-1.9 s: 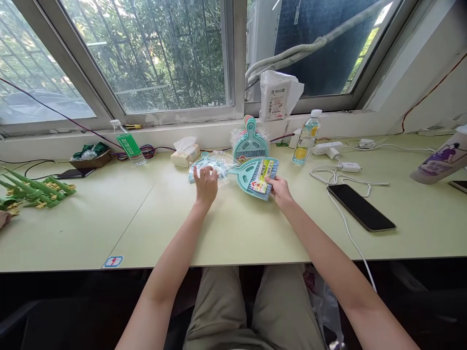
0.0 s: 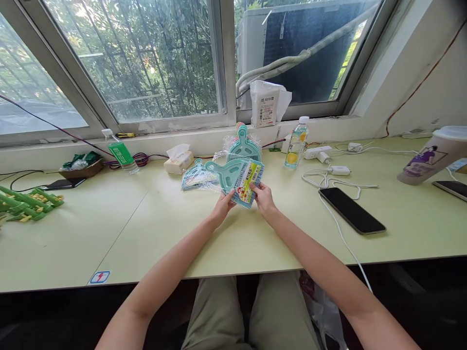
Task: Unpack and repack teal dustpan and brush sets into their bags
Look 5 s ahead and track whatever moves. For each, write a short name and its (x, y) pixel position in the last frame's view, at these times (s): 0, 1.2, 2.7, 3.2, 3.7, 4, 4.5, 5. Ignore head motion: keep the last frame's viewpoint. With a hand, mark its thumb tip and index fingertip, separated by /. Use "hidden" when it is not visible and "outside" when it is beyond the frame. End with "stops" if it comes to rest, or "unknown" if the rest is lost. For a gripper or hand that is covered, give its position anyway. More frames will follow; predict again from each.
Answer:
left hand: (235, 188)/(236, 186) (241, 195)/(231, 179) (231, 185)/(235, 184) (226, 182)/(231, 179) (234, 187)/(233, 184) (237, 189)/(237, 184) (239, 193)/(238, 184) (235, 190)/(236, 184)
right hand: (247, 182)/(249, 181) (259, 173)/(257, 176) (246, 184)/(250, 181) (245, 183)/(249, 180) (245, 184)/(247, 180) (255, 175)/(255, 178) (262, 171)/(258, 175) (247, 183)/(252, 173)

